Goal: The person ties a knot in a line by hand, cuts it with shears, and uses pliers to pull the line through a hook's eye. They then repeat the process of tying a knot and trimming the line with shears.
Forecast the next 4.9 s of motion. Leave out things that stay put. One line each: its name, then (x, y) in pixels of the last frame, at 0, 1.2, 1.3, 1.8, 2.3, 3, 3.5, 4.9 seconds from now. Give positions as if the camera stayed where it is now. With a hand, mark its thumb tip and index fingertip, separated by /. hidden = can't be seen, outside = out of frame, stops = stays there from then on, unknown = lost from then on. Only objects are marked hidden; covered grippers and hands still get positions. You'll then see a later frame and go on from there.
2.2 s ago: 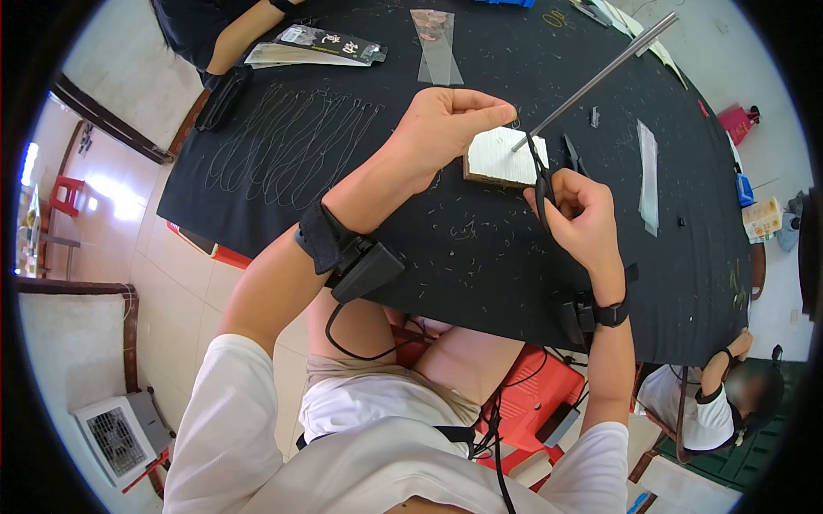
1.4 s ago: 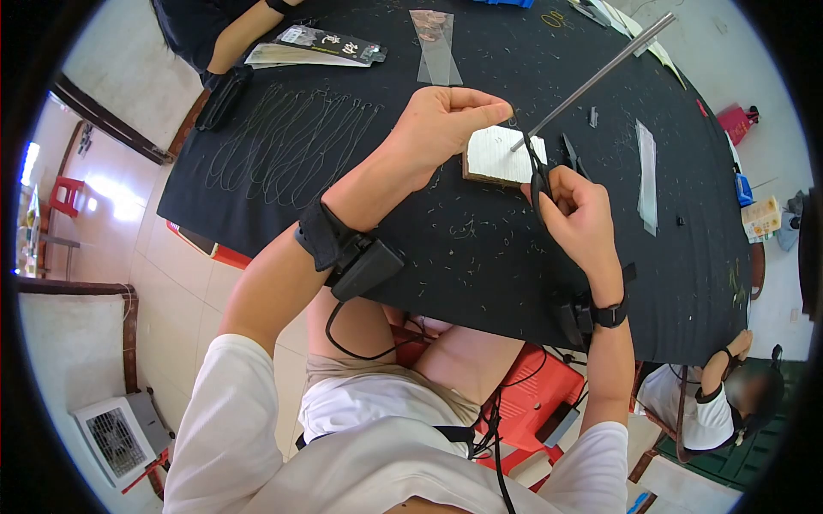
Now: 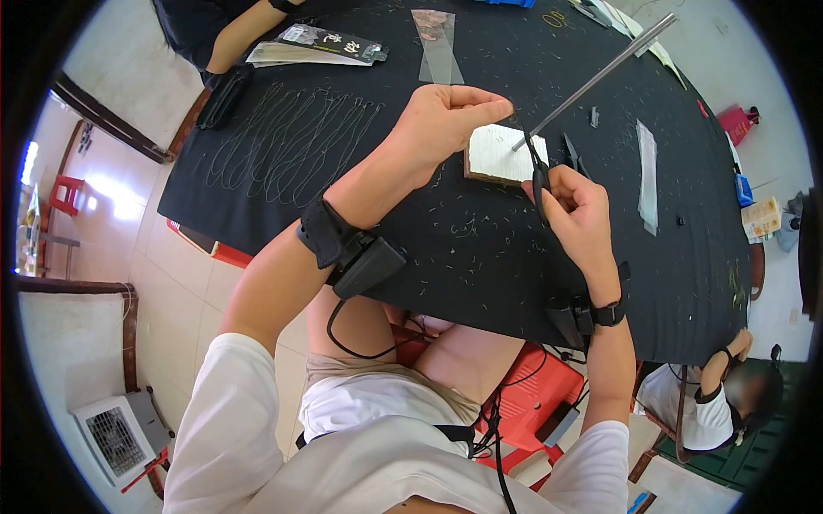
black scissors: (538, 171) (565, 149) (552, 152) (552, 163) (544, 177) stops
fishing hook with line: hidden (539, 138) (541, 140) (548, 158) (548, 166) (550, 170) stops
right hand: (535, 191)/(549, 202) (548, 179)/(551, 173) (545, 181)/(548, 171) (550, 179)/(557, 163) (562, 176)/(565, 171) (551, 185)/(557, 181) stops

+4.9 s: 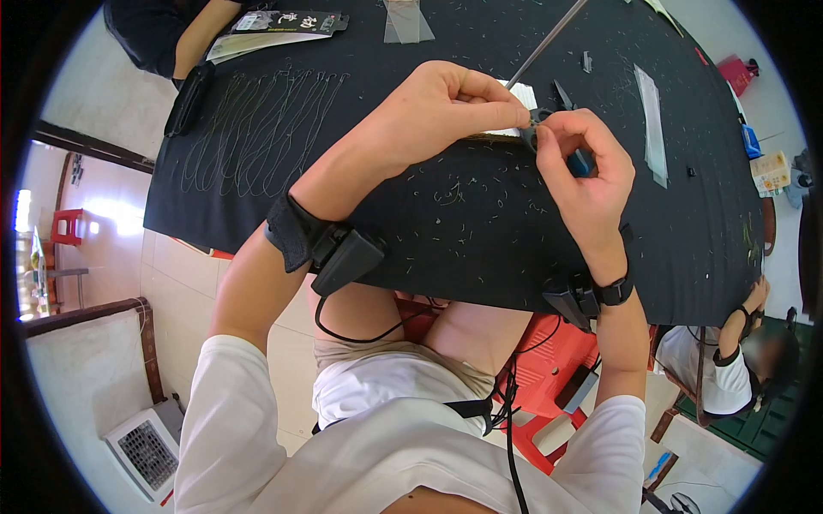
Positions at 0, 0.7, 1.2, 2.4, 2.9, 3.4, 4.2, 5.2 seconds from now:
black scissors: (532, 130) (532, 126) (541, 97) (544, 98) (537, 100) (533, 105) (543, 102) (531, 109)
fishing hook with line: (534, 123) (523, 119) (458, 15) (483, 36) (479, 37) (480, 40) (481, 46) (476, 41)
left hand: (524, 116)/(525, 115) (514, 113)/(510, 110) (448, 23)/(455, 28) (471, 31)/(473, 38) stops
right hand: (538, 137)/(549, 135) (554, 137)/(558, 124) (549, 129)/(558, 111) (553, 136)/(582, 107) (548, 138)/(575, 124) (542, 142)/(566, 127) (544, 140)/(563, 124) (532, 146)/(562, 137)

